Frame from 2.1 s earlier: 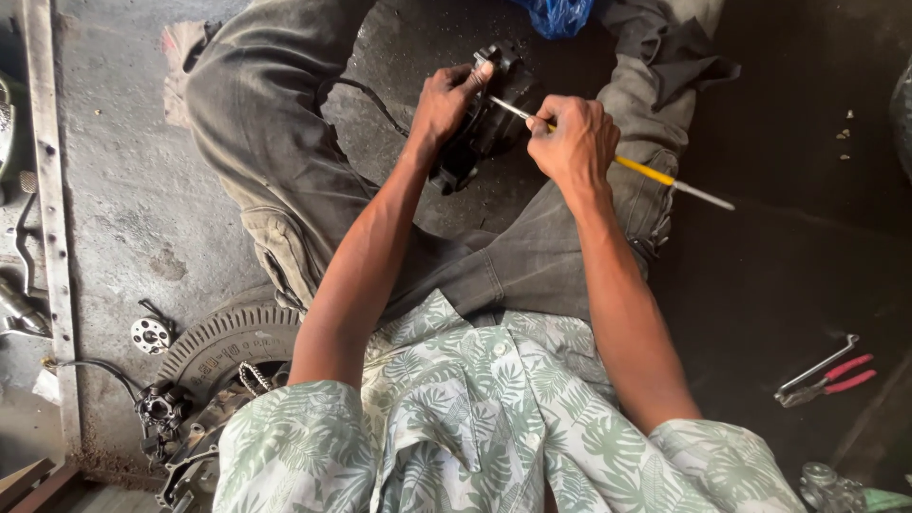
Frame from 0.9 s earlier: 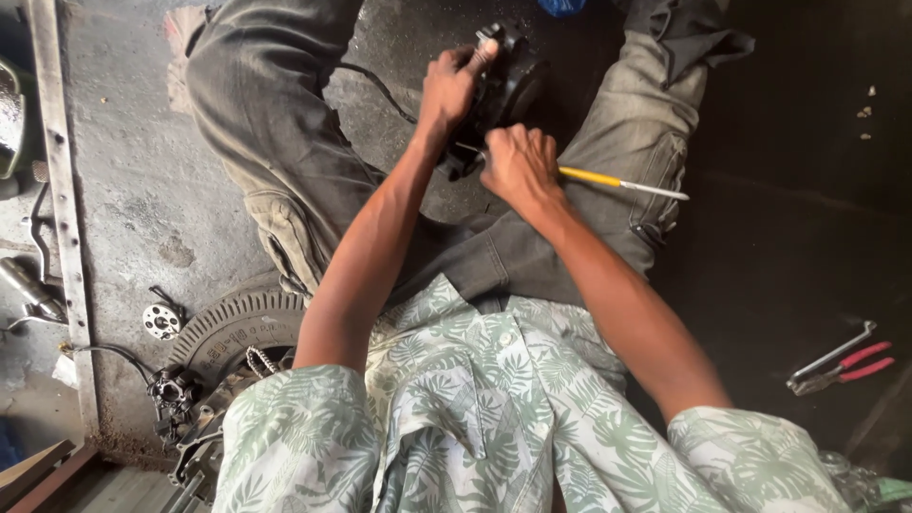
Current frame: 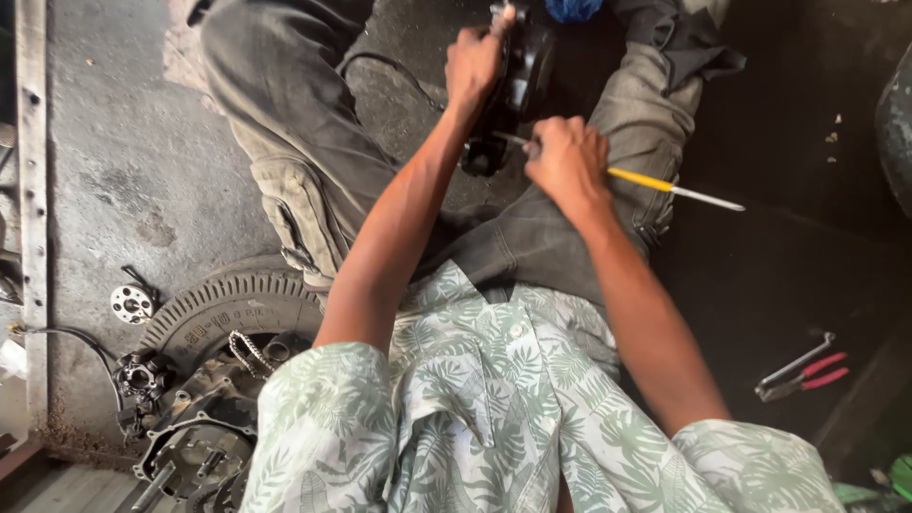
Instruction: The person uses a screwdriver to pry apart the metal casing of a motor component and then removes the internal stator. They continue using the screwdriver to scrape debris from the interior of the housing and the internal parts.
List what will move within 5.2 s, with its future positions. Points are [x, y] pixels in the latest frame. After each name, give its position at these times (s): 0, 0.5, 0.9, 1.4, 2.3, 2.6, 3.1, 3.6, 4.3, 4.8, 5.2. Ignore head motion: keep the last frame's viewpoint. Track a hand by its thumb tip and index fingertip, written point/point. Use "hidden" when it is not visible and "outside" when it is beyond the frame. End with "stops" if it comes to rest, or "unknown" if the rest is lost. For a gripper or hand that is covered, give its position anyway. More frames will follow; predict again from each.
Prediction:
long yellow-handled screwdriver: [616, 172] [599, 160] [630, 159] [620, 148] [625, 128] [639, 138] [625, 166] [638, 186] [606, 132] [616, 125] [616, 131]
black metal stator cover with cable: [510, 86] [508, 83] [506, 81] [496, 90] [500, 99] [515, 107] [508, 112] [503, 100] [488, 98] [495, 91] [488, 98]
left hand: [508, 9]/[493, 30] [495, 6]/[476, 31] outside/[486, 23] [468, 10]/[468, 38] [501, 16]/[483, 43] [534, 23]/[514, 42] [529, 33]/[513, 52] [515, 37]/[487, 31] [460, 39]/[461, 64] [469, 39]/[463, 67] [464, 51]/[451, 56]
right hand: [529, 152]/[533, 150] [518, 149]/[521, 136] [545, 138]/[550, 136] [534, 128]/[544, 126] [534, 124]/[538, 123] [534, 151]/[543, 129] [529, 171]/[534, 142] [556, 154]/[553, 152] [539, 85]/[542, 95] [539, 97]/[536, 93] [545, 89]/[550, 93]

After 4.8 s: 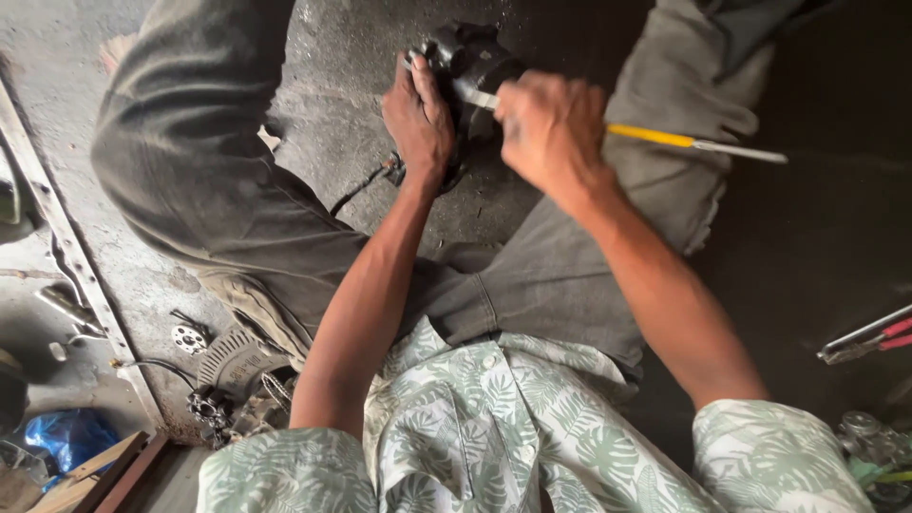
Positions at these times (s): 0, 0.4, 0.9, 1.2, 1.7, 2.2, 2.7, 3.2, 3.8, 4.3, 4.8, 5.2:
long yellow-handled screwdriver: [618, 130] [623, 129] [637, 102] [631, 113] [640, 82] outside outside [622, 23] outside outside [676, 12] [655, 1]
black metal stator cover with cable: [467, 100] [463, 104] [467, 100] [468, 96] [471, 100] [489, 86] [492, 91] [489, 96] [495, 95] [495, 100] stops
left hand: [417, 58]/[425, 72] [418, 65]/[410, 58] [414, 66]/[422, 64] [416, 66]/[426, 67] [417, 79]/[426, 82] [454, 48]/[453, 58] [459, 54]/[458, 63] [458, 57]/[458, 64] [462, 56]/[461, 64] [462, 60]/[462, 69] [457, 59]/[459, 70] [454, 57]/[458, 69]
right hand: [517, 109]/[512, 107] [526, 90]/[533, 93] [538, 77]/[533, 72] [534, 90]/[535, 88] [544, 74]/[537, 71] [519, 38]/[549, 24] [522, 41]/[558, 35] [522, 59]/[539, 51] [530, 46]/[566, 37] [530, 58]/[545, 55] [533, 20]/[550, 33] [525, 30]/[556, 30]

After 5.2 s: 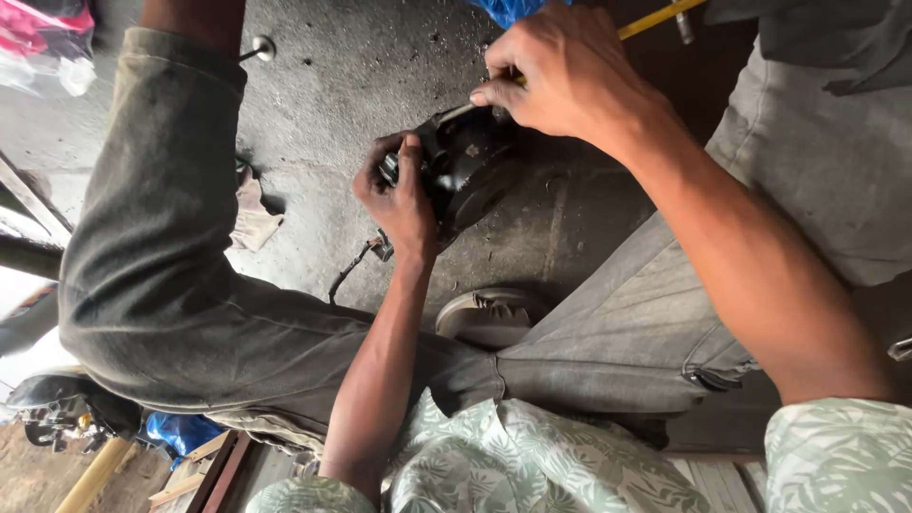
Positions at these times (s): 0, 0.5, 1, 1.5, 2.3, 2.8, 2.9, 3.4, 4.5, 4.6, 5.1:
long yellow-handled screwdriver: [624, 31] [628, 48] [623, 16] [595, 11] [628, 60] [684, 81] hidden hidden [638, 67] [639, 70] [646, 58]
left hand: [409, 137]/[418, 142] [411, 135]/[420, 140] [415, 136]/[421, 142] [427, 139]/[432, 144] [427, 136]/[433, 143] [431, 134]/[435, 139] [423, 132]/[426, 136] [415, 134]/[419, 142] [411, 128]/[416, 110] stops
right hand: [476, 96]/[513, 85] [486, 110]/[514, 101] [489, 102]/[522, 93] [490, 81]/[519, 93] [477, 120]/[509, 117] [533, 10]/[536, 23] outside [531, 92]/[509, 88] [526, 114]/[524, 118] [529, 114]/[525, 119] [510, 97]/[506, 101]

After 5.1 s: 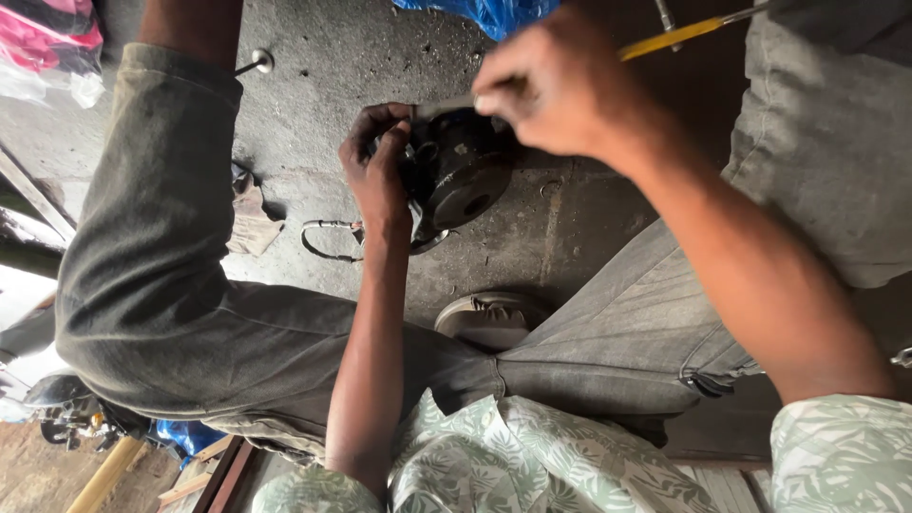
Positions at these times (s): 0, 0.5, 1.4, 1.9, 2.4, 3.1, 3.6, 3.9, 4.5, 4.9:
long yellow-handled screwdriver: [633, 50] [669, 22] [632, 65] [637, 83] [620, 112] [625, 70] [601, 68] [611, 90] [625, 147] [647, 120]
black metal stator cover with cable: [449, 171] [449, 170] [453, 173] [456, 173] [455, 174] [449, 175] [446, 184] [448, 186] [455, 191] [456, 190]
left hand: [404, 127]/[408, 116] [404, 126]/[408, 115] [406, 133]/[418, 118] [402, 134]/[417, 122] [400, 132]/[412, 120] [355, 132]/[426, 106] [392, 127]/[434, 110] [392, 129]/[448, 121] [405, 128]/[460, 132] [411, 123]/[462, 132]
right hand: [499, 93]/[495, 98] [526, 72]/[521, 52] [522, 113]/[509, 109] [513, 123]/[504, 126] [490, 121]/[494, 129] [494, 133]/[498, 137] [497, 145]/[493, 152] [497, 153]/[498, 163] [493, 178]/[492, 176] [496, 172]/[485, 169]

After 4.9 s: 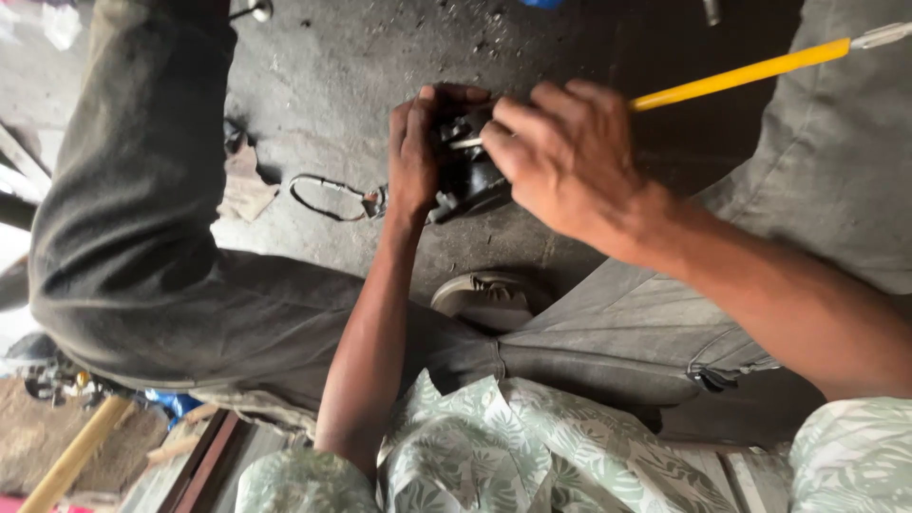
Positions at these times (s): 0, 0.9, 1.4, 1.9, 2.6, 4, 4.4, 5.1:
long yellow-handled screwdriver: [677, 94] [620, 22] [649, 54] [601, 17] [656, 31] [698, 54] [700, 93] [697, 93]
black metal stator cover with cable: [465, 160] [475, 162] [468, 163] [483, 157] stops
left hand: [422, 83]/[475, 98] [441, 98]/[481, 111] [431, 92]/[481, 103] [446, 91]/[460, 93] [451, 86]/[491, 100] [447, 88]/[497, 108] stops
right hand: [510, 142]/[499, 137] [504, 117]/[506, 130] [504, 127]/[506, 137] [520, 113]/[539, 123] [529, 126]/[524, 134] [538, 127]/[548, 126] [527, 141]/[520, 138] [522, 152]/[512, 143]

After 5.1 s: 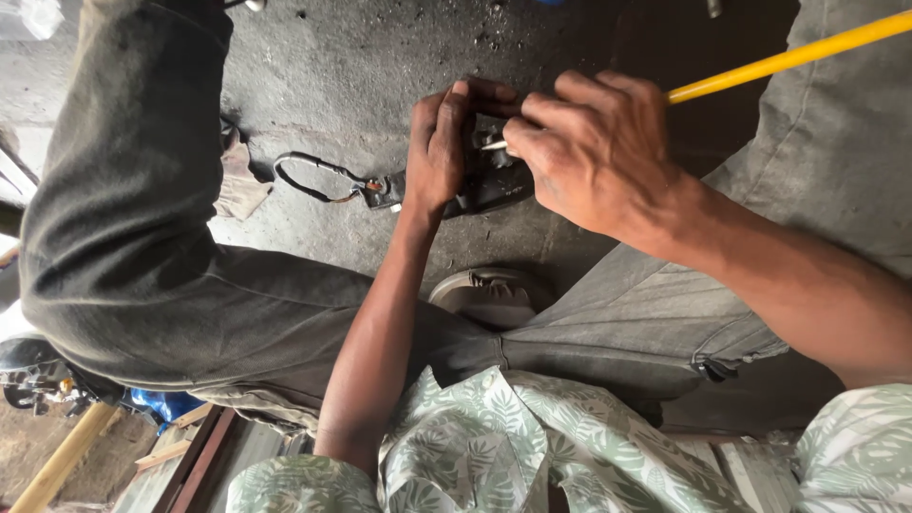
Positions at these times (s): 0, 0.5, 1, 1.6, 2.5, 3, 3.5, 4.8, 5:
long yellow-handled screwdriver: [705, 87] [697, 114] [713, 72] [699, 86] [659, 48] [655, 33] [690, 63] outside [871, 377]
black metal stator cover with cable: [484, 158] [483, 157] [481, 154] [482, 158] [485, 153] [485, 152] [485, 155] [436, 129] [437, 111]
left hand: [456, 82]/[505, 97] [455, 79]/[504, 93] [441, 67]/[495, 86] [458, 74]/[500, 91] [461, 72]/[498, 89] [458, 74]/[497, 97] [459, 77]/[500, 102] [572, 84]/[557, 42] [567, 65]/[545, 62]
right hand: [528, 147]/[519, 137] [518, 146]/[525, 148] [518, 120]/[543, 130] [530, 131]/[523, 135] [534, 119]/[535, 127] [524, 109]/[532, 122] [533, 123]/[534, 131] outside [893, 375]/[874, 367]

